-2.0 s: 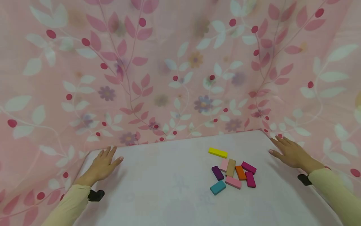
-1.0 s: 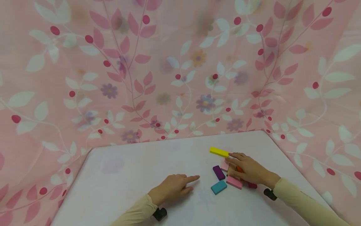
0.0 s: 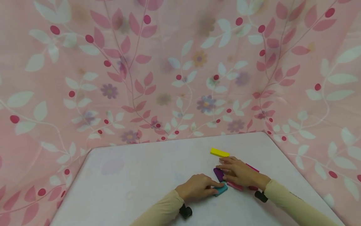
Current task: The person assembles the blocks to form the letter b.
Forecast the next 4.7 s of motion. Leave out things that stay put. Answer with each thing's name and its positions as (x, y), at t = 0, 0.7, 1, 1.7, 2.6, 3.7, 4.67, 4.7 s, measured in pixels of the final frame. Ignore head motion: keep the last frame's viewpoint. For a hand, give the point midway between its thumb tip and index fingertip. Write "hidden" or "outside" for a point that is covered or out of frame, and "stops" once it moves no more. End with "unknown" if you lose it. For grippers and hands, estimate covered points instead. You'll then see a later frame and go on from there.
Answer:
teal block: (221, 188) (218, 190) (212, 189) (196, 190) (188, 190) (184, 191) stops
purple block: (219, 174) (219, 174) (218, 174) (207, 171) (192, 174) (184, 176) stops
left hand: (221, 191) (219, 192) (213, 192) (197, 192) (188, 191) (185, 192) stops
right hand: (219, 174) (219, 174) (218, 174) (207, 171) (191, 175) (182, 177) stops

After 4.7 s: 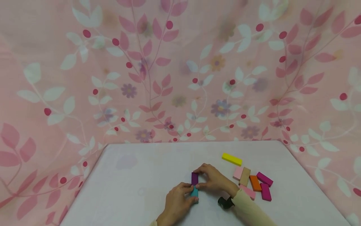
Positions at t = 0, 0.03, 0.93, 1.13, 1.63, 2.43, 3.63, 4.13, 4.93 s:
yellow block: (232, 159) (232, 159) (232, 159) (232, 159) (232, 159) (232, 159) (231, 159) (226, 157) (218, 156)
right hand: (193, 181) (193, 181) (193, 179) (193, 179) (193, 180) (201, 173) (235, 162) (229, 162) (217, 157)

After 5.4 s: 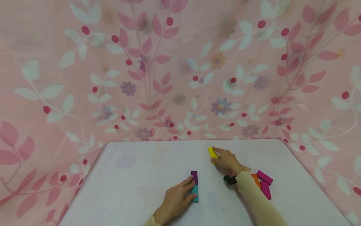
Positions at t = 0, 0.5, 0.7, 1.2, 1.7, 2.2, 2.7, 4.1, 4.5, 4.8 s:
yellow block: (213, 154) (204, 156) (201, 156) (198, 156) (194, 160) (193, 162) stops
right hand: (211, 155) (203, 155) (201, 156) (198, 155) (194, 159) (192, 162) (192, 162) (199, 159) (226, 164) (240, 170)

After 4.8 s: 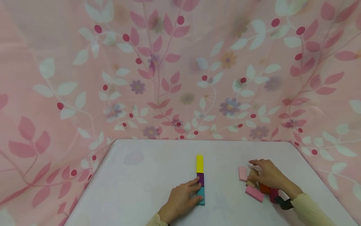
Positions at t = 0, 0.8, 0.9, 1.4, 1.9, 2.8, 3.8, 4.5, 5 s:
tan wooden block: (252, 178) (253, 172) (253, 170) (250, 161) (244, 154) (219, 150) (203, 149) (199, 148) (200, 148)
right hand: (248, 172) (254, 171) (254, 169) (251, 159) (244, 153) (220, 149) (203, 147) (199, 147) (199, 147)

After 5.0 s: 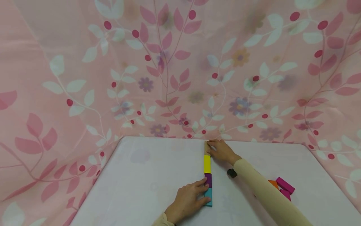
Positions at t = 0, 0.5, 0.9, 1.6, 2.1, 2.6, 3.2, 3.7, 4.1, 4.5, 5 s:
pale pink block: hidden hidden hidden hidden hidden hidden (253, 178) (250, 176) (248, 175) (242, 175) (230, 172)
right hand: (207, 147) (206, 147) (206, 148) (206, 149) (212, 154) (232, 167) (250, 179) (247, 177) (248, 177) (242, 176) (232, 173)

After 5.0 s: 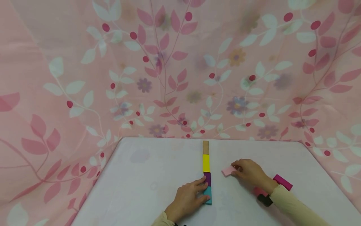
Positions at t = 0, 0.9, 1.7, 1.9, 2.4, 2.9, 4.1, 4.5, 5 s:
pale pink block: (229, 170) (218, 164) stops
orange block: (273, 186) (273, 186) (273, 186) (273, 186) (273, 186) (273, 186) (276, 186) (269, 181) (262, 178)
right hand: (231, 171) (220, 166) (219, 166) (219, 166) (224, 166) (248, 173) (271, 189) (264, 183) (258, 180)

